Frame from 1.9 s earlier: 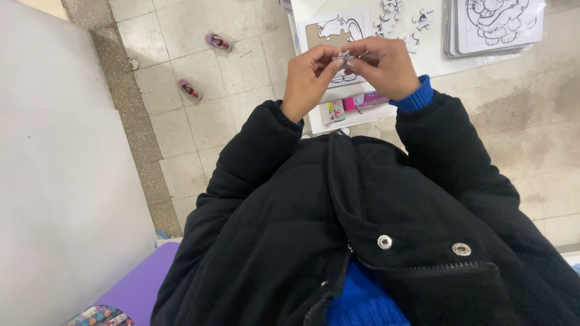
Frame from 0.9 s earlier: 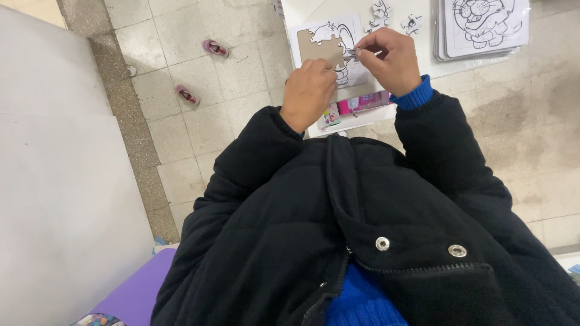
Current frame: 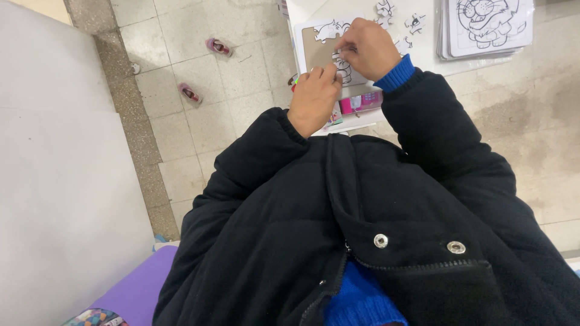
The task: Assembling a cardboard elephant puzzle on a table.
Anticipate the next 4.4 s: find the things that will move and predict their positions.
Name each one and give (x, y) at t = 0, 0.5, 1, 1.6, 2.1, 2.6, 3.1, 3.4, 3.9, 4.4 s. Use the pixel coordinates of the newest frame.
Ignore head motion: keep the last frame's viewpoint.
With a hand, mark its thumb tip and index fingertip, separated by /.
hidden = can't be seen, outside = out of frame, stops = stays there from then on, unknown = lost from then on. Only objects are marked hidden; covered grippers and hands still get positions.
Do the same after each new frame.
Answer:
white puzzle piece with black outlines: (403, 43) (403, 43) (403, 43) (403, 43) (403, 43) (403, 43) (393, 45) (371, 58) (364, 59) (335, 38)
left hand: (330, 94)/(336, 79) (332, 95)/(340, 77) (330, 90)/(337, 65) (336, 84)/(339, 62) (329, 83)/(334, 65) (331, 89)/(332, 70) (320, 89)/(328, 72) (325, 92)/(334, 68) (345, 88)/(337, 56) (340, 88)/(338, 61)
right hand: (342, 54)/(341, 49) (347, 54)/(347, 51) (357, 60)/(353, 46) (358, 82)/(354, 65) (355, 77)/(351, 60) (364, 92)/(362, 75) (383, 52)/(402, 39) (372, 58)/(373, 46) (372, 59)/(376, 50) (342, 36)/(341, 28)

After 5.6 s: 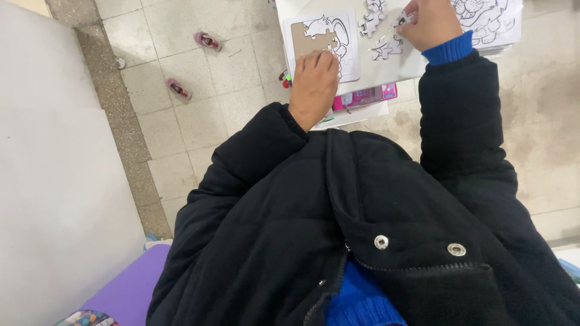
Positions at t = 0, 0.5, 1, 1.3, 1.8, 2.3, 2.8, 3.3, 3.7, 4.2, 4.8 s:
white puzzle piece with elephant eye: (403, 20) (343, 30) (329, 37) (331, 37) (331, 40) (328, 39) (330, 33) (344, 26) (342, 23) (328, 38) (330, 39)
right hand: (399, 28)/(410, 16) (346, 34)/(345, 24) (333, 31)/(338, 27) (334, 31)/(333, 21) (333, 35)/(337, 30) (327, 22)/(322, 25) (334, 27)/(329, 24) (339, 37)/(340, 16) (342, 31)/(334, 11) (328, 31)/(325, 24) (338, 35)/(336, 28)

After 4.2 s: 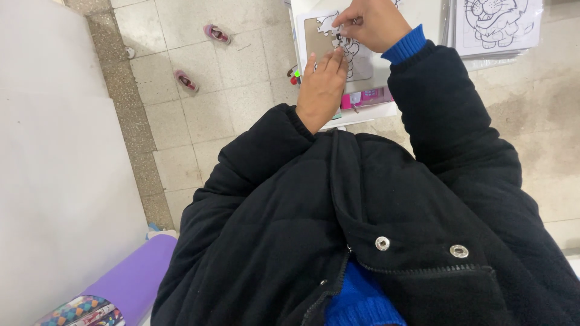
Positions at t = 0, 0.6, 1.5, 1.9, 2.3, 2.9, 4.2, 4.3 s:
white puzzle piece with elephant eye: (340, 37) (341, 38) (422, 42) stops
white puzzle piece with curved lines: hidden hidden (389, 16) (389, 16) (357, 27) (339, 32) (358, 24) (359, 23)
right hand: (340, 29)/(337, 22) (350, 34)/(349, 27) (420, 40)/(424, 33) (387, 15)/(394, 13) (355, 30)/(349, 24) (342, 33)/(338, 25) (356, 33)/(358, 19) (356, 35)/(356, 11)

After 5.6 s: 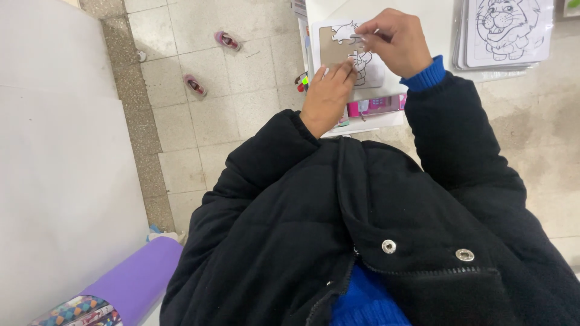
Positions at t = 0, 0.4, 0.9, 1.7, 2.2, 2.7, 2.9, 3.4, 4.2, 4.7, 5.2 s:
white puzzle piece with curved lines: (359, 41) (353, 68) (349, 80) (347, 70) (360, 81) (422, 73) stops
white cardboard puzzle piece: hidden hidden (407, 30) (407, 30) (407, 30) (407, 30) (407, 32) (411, 38) (425, 31) (406, 41) hidden
left hand: (343, 89)/(353, 70) (356, 81)/(355, 70) (342, 83)/(345, 72) (339, 76)/(339, 64) (350, 86)/(351, 77) (357, 89)/(358, 84) (355, 94)/(359, 84) stops
right hand: (366, 38)/(361, 31) (361, 73)/(355, 59) (356, 73)/(354, 77) (354, 80)/(355, 71) (369, 83)/(372, 68) (420, 46)/(424, 37) (406, 38)/(421, 24) (410, 42)/(419, 38) (438, 26)/(435, 30) (421, 55)/(432, 47) (431, 43)/(437, 41)

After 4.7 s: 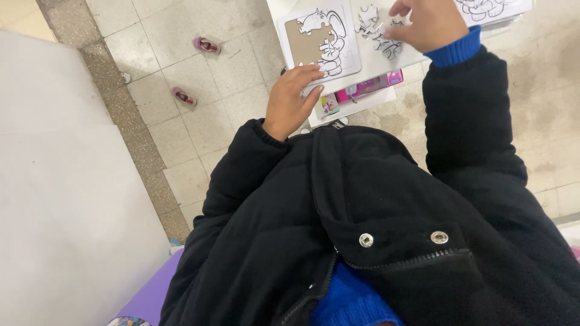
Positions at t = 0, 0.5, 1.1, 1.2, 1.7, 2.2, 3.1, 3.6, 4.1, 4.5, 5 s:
mostly blank white puzzle piece: hidden hidden (397, 15) (398, 15) (407, 19) (291, 37) (283, 25) (285, 26) (276, 21) (276, 21) (284, 24)
left hand: (320, 89)/(322, 76) (322, 88)/(323, 76) (321, 89)/(322, 76) (321, 89)/(322, 75) (320, 88)/(320, 74) (288, 37)/(289, 30) (289, 26)/(283, 18) (286, 32)/(285, 23) (290, 35)/(288, 29) (300, 46)/(295, 27) (290, 36)/(285, 14)
right hand: (387, 27)/(398, 17) (395, 13)/(401, 9) (394, 23)/(407, 13) (396, 24)/(409, 16) (396, 28)/(407, 17) (318, 50)/(314, 25) (314, 65)/(308, 30) stops

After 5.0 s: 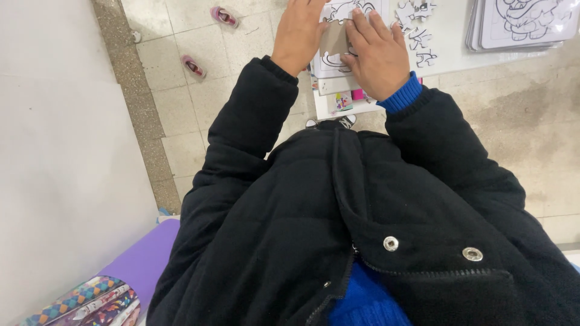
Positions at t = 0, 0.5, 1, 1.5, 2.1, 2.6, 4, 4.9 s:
mostly blank white puzzle piece: (324, 9) (325, 8) (327, 26) (319, 40) (318, 40) (320, 41) (336, 52) (336, 52)
left hand: (327, 24)/outside (324, 12)/(323, 1) (320, 34)/(325, 26) (315, 61)/(310, 31) (313, 62)/(313, 34) (313, 63)/(313, 37) (343, 86)/(348, 63) (340, 90)/(348, 63)
right hand: (345, 58)/(349, 22) (343, 45)/(344, 16) (340, 41)/(335, 22) (327, 35)/(324, 29) (329, 37)/(326, 34) (327, 46)/(329, 33) (445, 5)/(452, 4) (444, 13)/(443, 19)

